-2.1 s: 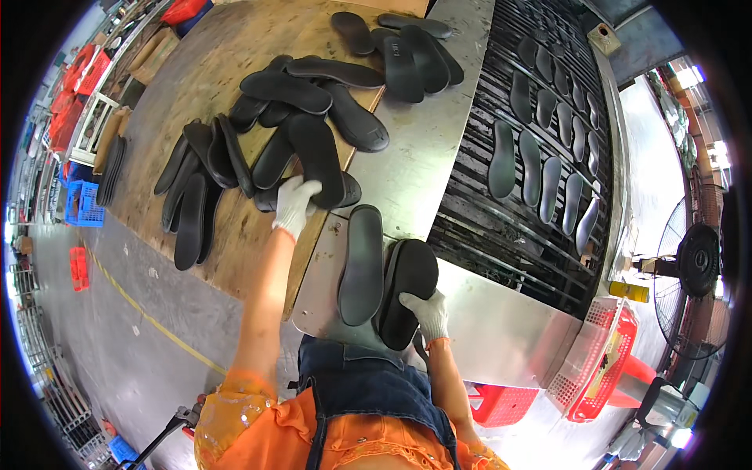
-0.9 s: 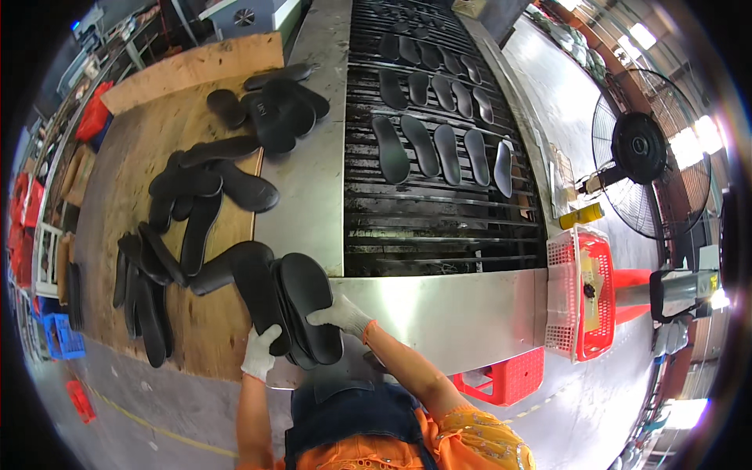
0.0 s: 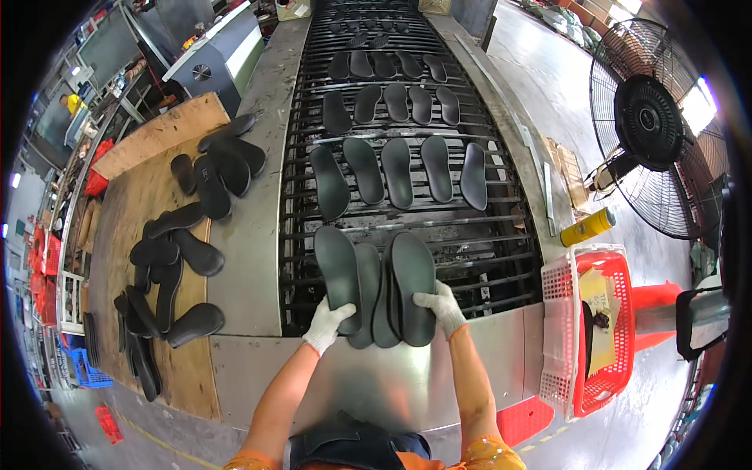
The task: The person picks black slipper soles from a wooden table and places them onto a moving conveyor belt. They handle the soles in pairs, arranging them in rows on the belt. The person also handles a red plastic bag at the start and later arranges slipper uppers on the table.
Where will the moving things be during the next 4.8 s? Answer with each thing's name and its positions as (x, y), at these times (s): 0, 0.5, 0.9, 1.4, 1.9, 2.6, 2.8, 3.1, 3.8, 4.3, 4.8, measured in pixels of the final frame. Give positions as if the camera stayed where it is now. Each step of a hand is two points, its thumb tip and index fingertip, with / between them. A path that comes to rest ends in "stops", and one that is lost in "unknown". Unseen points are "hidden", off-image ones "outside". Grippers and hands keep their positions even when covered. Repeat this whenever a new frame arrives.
black slipper sole: (338, 276) (347, 262) (343, 263) (341, 261) (326, 237) stops
black slipper sole: (365, 294) (372, 252) stops
black slipper sole: (385, 300) (409, 251) stops
black slipper sole: (397, 294) (446, 265) (458, 258) (449, 235) stops
black slipper sole: (415, 286) (460, 259) (476, 249) (485, 235) (462, 228) stops
black slipper sole: (143, 367) (143, 367) (143, 367) (143, 367) (143, 367) (143, 367) (142, 362) (151, 360) (173, 362) (230, 383) (234, 384)
black slipper sole: (151, 359) (151, 359) (151, 359) (151, 359) (151, 359) (151, 359) (151, 359) (153, 347) (166, 339) (223, 352) (227, 361)
black slipper sole: (133, 315) (133, 315) (133, 315) (133, 315) (133, 315) (133, 315) (133, 315) (133, 315) (149, 324) (226, 339) (247, 328)
left hand: (352, 308)/(348, 291) (357, 292)/(350, 279) (345, 292)/(341, 284) (341, 291)/(332, 279) (337, 307)/(326, 293) (171, 367)/(161, 363) (155, 372)/(144, 370) (157, 372)/(146, 370) (181, 367)/(179, 367) (237, 390)/(232, 384) (239, 388)/(227, 374)
right hand: (414, 298)/(413, 282) (460, 268)/(461, 259) (485, 254)/(485, 254) (493, 248)/(501, 242) (429, 293)/(437, 275) (242, 350)/(234, 330) (174, 335)/(176, 311) (137, 320)/(141, 286) (179, 328)/(166, 318) (257, 354)/(249, 327) (299, 366)/(302, 330)

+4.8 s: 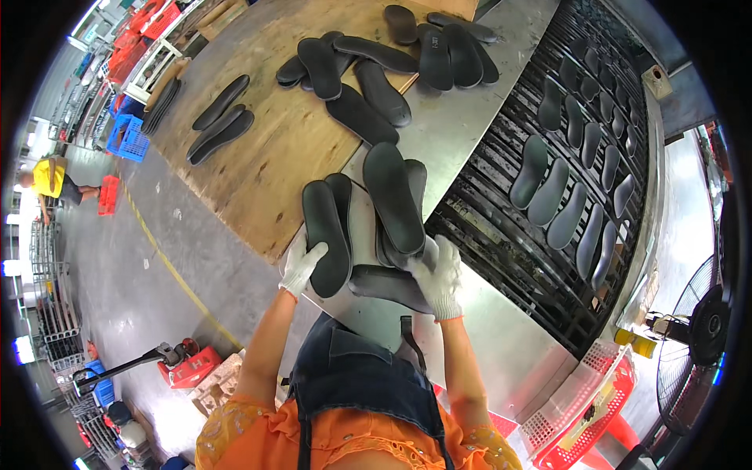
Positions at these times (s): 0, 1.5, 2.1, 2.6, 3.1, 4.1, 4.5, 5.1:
black slipper sole: (325, 237) (327, 230) (324, 231) (318, 205) (332, 217) (519, 226) (506, 206) (517, 196)
black slipper sole: (340, 211) (343, 207) (338, 214) (343, 217) (348, 221) (546, 237) (551, 212) (551, 212)
black slipper sole: hidden hidden hidden hidden hidden (574, 260) (583, 243) (583, 243)
black slipper sole: (392, 197) (368, 227) (369, 230) (352, 229) (371, 247) (575, 274) (582, 294) (601, 272)
black slipper sole: (388, 286) (411, 206) (395, 204) stops
left hand: (326, 244)/(316, 222) (330, 247)/(324, 218) (330, 246)/(317, 220) (320, 243)/(316, 225) (327, 255)/(322, 231) (498, 227)/(494, 216) (485, 205)/(483, 196) (488, 208)/(490, 191)
right hand: (411, 265)/(438, 238) (406, 246)/(428, 221) (375, 257)/(391, 240) (346, 252)/(356, 244) (360, 265)/(364, 256) (566, 280)/(566, 272) (577, 305)/(578, 301) (540, 163)/(553, 149)

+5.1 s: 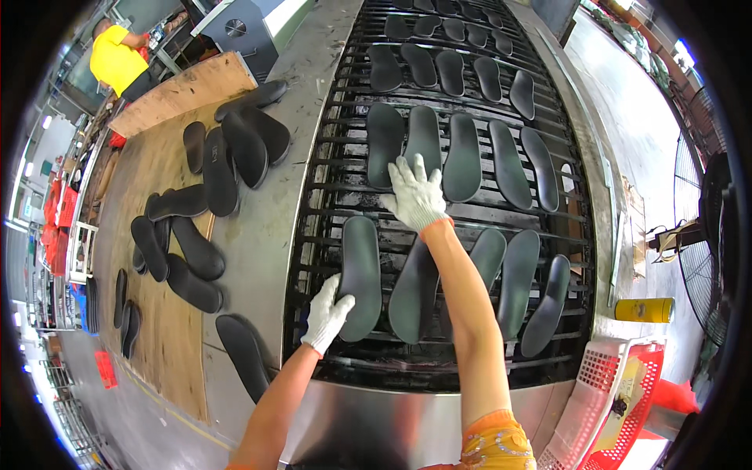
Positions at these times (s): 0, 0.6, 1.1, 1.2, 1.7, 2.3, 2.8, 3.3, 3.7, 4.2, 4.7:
black slipper sole: (360, 277) (361, 265) (341, 232) stops
black slipper sole: (482, 264) (474, 271) (463, 239) stops
black slipper sole: (244, 355) (244, 355) (244, 355) (244, 355) (244, 355) (244, 355) (244, 355) (246, 371) (251, 376) (201, 366) (169, 364)
black slipper sole: (120, 297) (120, 297) (120, 297) (120, 297) (120, 297) (126, 294) (118, 297) (115, 302) (116, 302) (138, 315) (162, 334)
black slipper sole: (126, 328) (126, 328) (126, 328) (126, 328) (126, 328) (126, 328) (126, 328) (154, 341) (169, 348) (169, 348) (197, 377)
black slipper sole: (133, 330) (133, 330) (133, 330) (133, 330) (133, 330) (133, 330) (133, 330) (160, 340) (175, 343) (175, 343) (192, 375)
black slipper sole: (193, 284) (193, 284) (193, 284) (193, 284) (193, 284) (188, 276) (214, 309) (250, 359) (261, 365) (215, 360) (185, 356)
left hand: (350, 297)/(345, 275) (346, 290)/(336, 262) (317, 350)/(310, 331) (295, 360)/(289, 343) (173, 342)/(164, 333) (133, 315)/(119, 309) (136, 319)/(130, 320) (149, 332)/(154, 338) (140, 317)/(131, 321) (151, 334)/(152, 329) (184, 369)/(180, 355)
right hand: (387, 200)/(396, 169) (429, 324)/(441, 301) (402, 377)/(406, 362) (376, 381)/(377, 365) (253, 348)/(241, 332) (214, 303)/(207, 262) (230, 328)/(239, 315) (262, 376)/(275, 359) (276, 383)/(284, 362) (229, 377)/(238, 350) (198, 367)/(201, 351)

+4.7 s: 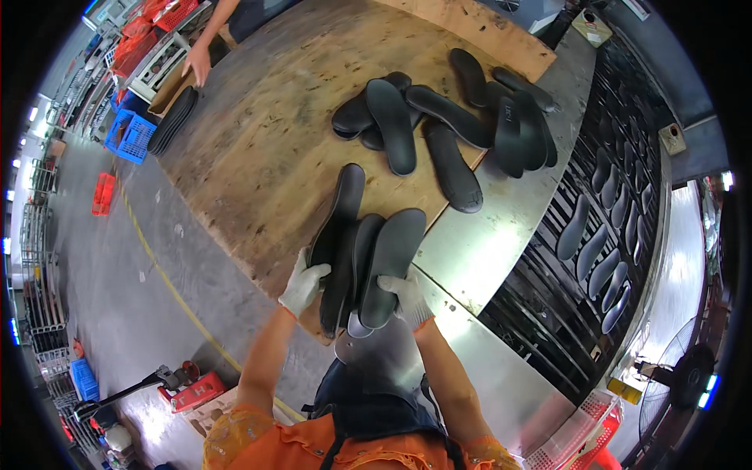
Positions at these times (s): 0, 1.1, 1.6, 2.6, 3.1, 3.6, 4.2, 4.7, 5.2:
black slipper sole: (367, 264) (514, 372) (585, 332) (615, 339) (615, 339) (615, 339) (605, 319) (599, 305) (599, 305)
black slipper sole: (338, 217) (487, 306) (570, 255) (558, 269) (558, 268) (549, 261) (553, 262) (566, 246) (566, 246)
black slipper sole: (337, 282) (455, 344) (539, 293) (553, 284) (564, 276) (562, 279) (578, 270) stops
black slipper sole: (355, 282) (505, 367) (583, 335) (619, 326) (619, 326) (619, 326) (619, 326) (619, 326) (596, 289)
black slipper sole: (392, 266) (526, 371) (596, 334) (603, 350) (628, 349) (628, 349) (628, 349) (614, 332) (605, 324)
left hand: (328, 267)/(319, 246) (448, 333)/(435, 316) (541, 275)/(533, 262) (537, 283)/(526, 272) (533, 286)/(525, 275) (524, 280)/(513, 268) (529, 284)/(522, 271) (531, 290)/(526, 271) (477, 260)/(477, 249)
right hand: (382, 279)/(383, 262) (495, 365)/(498, 343) (574, 327)/(576, 318) (594, 350)/(598, 352) (541, 296)/(565, 282) (555, 295)/(568, 285) (580, 328)/(593, 327) (590, 339)/(602, 340) (568, 311)/(585, 301)

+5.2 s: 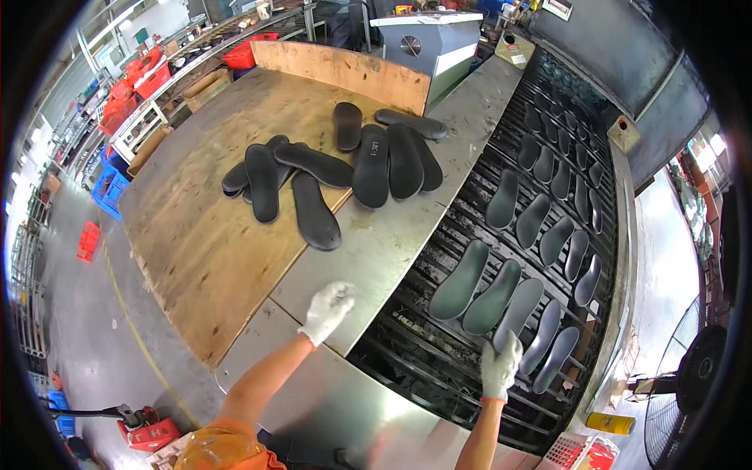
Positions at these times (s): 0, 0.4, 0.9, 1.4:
black slipper sole: (262, 182) (262, 182) (262, 182) (267, 208)
black slipper sole: (314, 164) (314, 164) (314, 164) (290, 186)
black slipper sole: (315, 211) (315, 211) (315, 211) (295, 250)
black sole marked LRC-1: (371, 166) (371, 166) (371, 166) (330, 204)
black slipper sole: (404, 161) (404, 161) (409, 166) (372, 197)
black slipper sole: (237, 177) (237, 177) (249, 171) (249, 196)
left hand: (350, 300)/(350, 289) (255, 213)/(247, 196) (250, 188)/(241, 169) (232, 217)/(232, 204)
right hand: (490, 348)/(512, 332) (428, 245)/(447, 224) (399, 159)/(426, 148) (391, 177)/(399, 158)

